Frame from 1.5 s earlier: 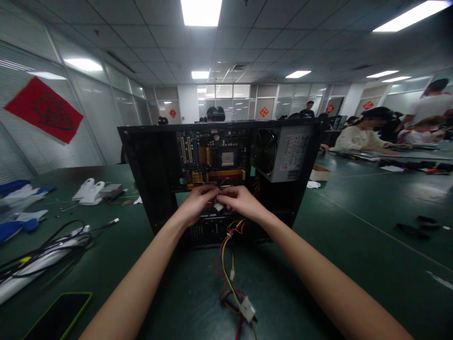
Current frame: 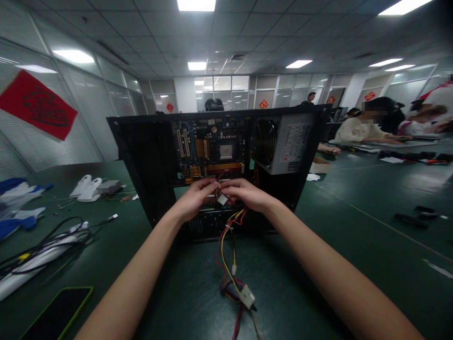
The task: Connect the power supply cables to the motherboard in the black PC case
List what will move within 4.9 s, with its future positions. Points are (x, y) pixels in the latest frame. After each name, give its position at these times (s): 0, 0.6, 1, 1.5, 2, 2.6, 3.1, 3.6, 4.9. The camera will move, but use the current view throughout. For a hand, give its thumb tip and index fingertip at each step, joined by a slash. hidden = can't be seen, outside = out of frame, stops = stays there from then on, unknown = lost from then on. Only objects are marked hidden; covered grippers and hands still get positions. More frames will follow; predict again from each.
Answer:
power cable with white Molex connectors: (222, 198) (221, 198) (219, 199) (219, 194) (218, 192) (215, 191) (215, 192) (218, 186) (224, 183)
left hand: (221, 184)/(221, 186) (221, 184)/(220, 187) (220, 183)/(219, 188) (219, 180)/(216, 185) (219, 179)/(216, 185) (215, 177)/(211, 183) (216, 178)/(213, 184) (220, 180)/(221, 180) (208, 175)/(212, 175)
right hand: (221, 194)/(215, 192) (221, 197)/(217, 197) (218, 198)/(218, 200) (222, 192)/(219, 194) (222, 192)/(220, 192) (221, 186)/(222, 186) (224, 186)/(222, 184) (219, 188)/(218, 185) (222, 202)/(218, 207)

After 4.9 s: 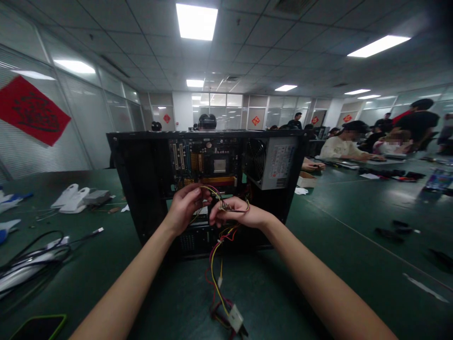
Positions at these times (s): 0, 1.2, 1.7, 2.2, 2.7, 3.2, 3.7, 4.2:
power cable with white Molex connectors: (218, 197) (207, 191) (215, 199) (218, 193) (217, 200) (223, 207) (222, 211) (220, 215)
left hand: (203, 190)/(206, 189) (216, 195)/(209, 166) (211, 197)/(217, 195) (211, 194)/(213, 196) (216, 204)/(219, 202) (221, 210)/(227, 212) (221, 211)/(227, 212) (219, 209)/(223, 207)
right hand: (215, 217)/(211, 222) (210, 213)/(211, 221) (214, 204)/(215, 213) (219, 199)/(223, 212) (216, 213)/(219, 221) (226, 198)/(220, 214) (222, 211)/(217, 217) (220, 224)/(217, 215)

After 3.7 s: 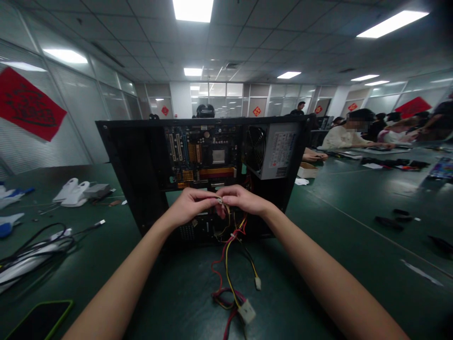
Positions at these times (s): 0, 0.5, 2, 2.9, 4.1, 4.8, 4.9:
power cable with white Molex connectors: (220, 201) (218, 205) (220, 200) (220, 199) (214, 187) stops
left hand: (219, 202)/(225, 202) (217, 200)/(221, 198) (219, 202)/(221, 198) (219, 201)/(222, 199) (202, 182)/(206, 177) (200, 177)/(202, 184) (203, 178)/(205, 189)
right hand: (219, 201)/(215, 207) (218, 214)/(215, 206) (221, 201)/(215, 206) (221, 199)/(217, 208) (218, 185)/(223, 193) (218, 187)/(216, 191) (218, 185)/(215, 187)

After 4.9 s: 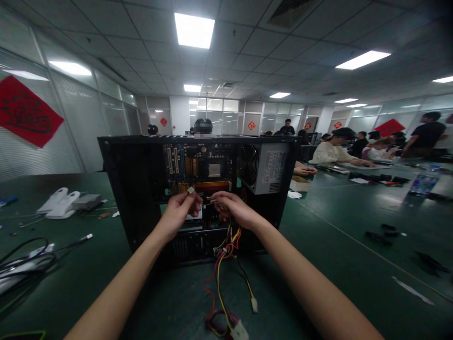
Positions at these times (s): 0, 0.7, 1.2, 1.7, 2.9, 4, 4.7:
power cable with white Molex connectors: (209, 199) (221, 221) (221, 223) (211, 242) (181, 251) (166, 252) (166, 252)
left hand: (199, 192)/(201, 202) (202, 194)/(202, 213) (205, 195)/(202, 215) (213, 206)/(205, 223) (198, 196)/(200, 206) (199, 223)/(206, 221) (206, 211)/(202, 191)
right hand: (214, 198)/(211, 201) (213, 214)/(201, 216) (211, 216)/(213, 220) (209, 232)/(210, 232) (212, 201)/(213, 209) (210, 219)/(220, 230) (219, 203)/(213, 198)

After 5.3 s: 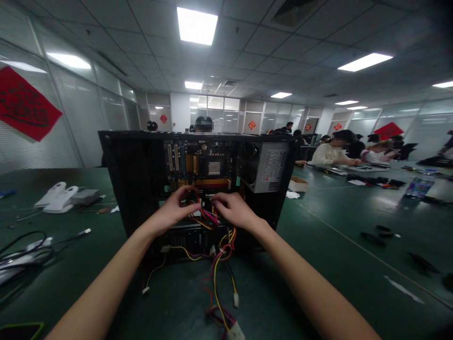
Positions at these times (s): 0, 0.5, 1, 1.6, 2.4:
multicolored cable with black 24-pin connector: (205, 210) (205, 205) (203, 201) (219, 190) (205, 199)
left hand: (203, 205)/(199, 192) (203, 200)/(203, 194) (204, 197)/(202, 191) (198, 206)/(198, 202) (200, 209)/(205, 198)
right hand: (216, 205)/(208, 206) (207, 208)/(203, 204) (204, 212)/(204, 212) (223, 185)/(218, 203) (211, 205)/(208, 215)

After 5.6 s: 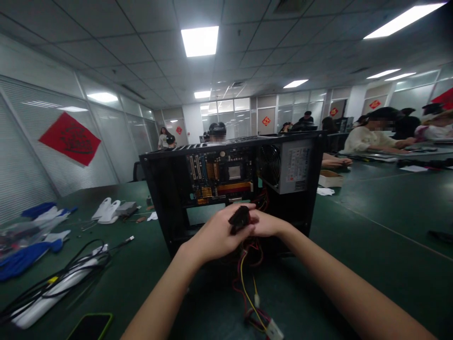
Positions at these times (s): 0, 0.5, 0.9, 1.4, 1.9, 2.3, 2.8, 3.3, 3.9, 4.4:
multicolored cable with black 24-pin connector: (240, 219) (243, 186) (267, 191) (267, 200) (278, 213) (266, 200) (253, 193) (243, 197) (235, 197) (232, 205)
left hand: (253, 229)/(259, 222) (248, 221)/(239, 230) (250, 219)/(255, 210) (253, 215)/(269, 194) (262, 224)/(279, 199) (250, 217)/(264, 189) (235, 207)/(245, 183) (230, 207)/(234, 193) (223, 205)/(226, 194) (221, 210)/(222, 205)
right hand: (234, 236)/(232, 234) (240, 213)/(235, 211) (255, 205)/(265, 219) (261, 215)/(258, 211) (268, 224)/(265, 219) (258, 216)/(256, 211) (247, 205)/(247, 207) (246, 193)/(234, 186) (240, 195)/(224, 188) (239, 203)/(233, 200)

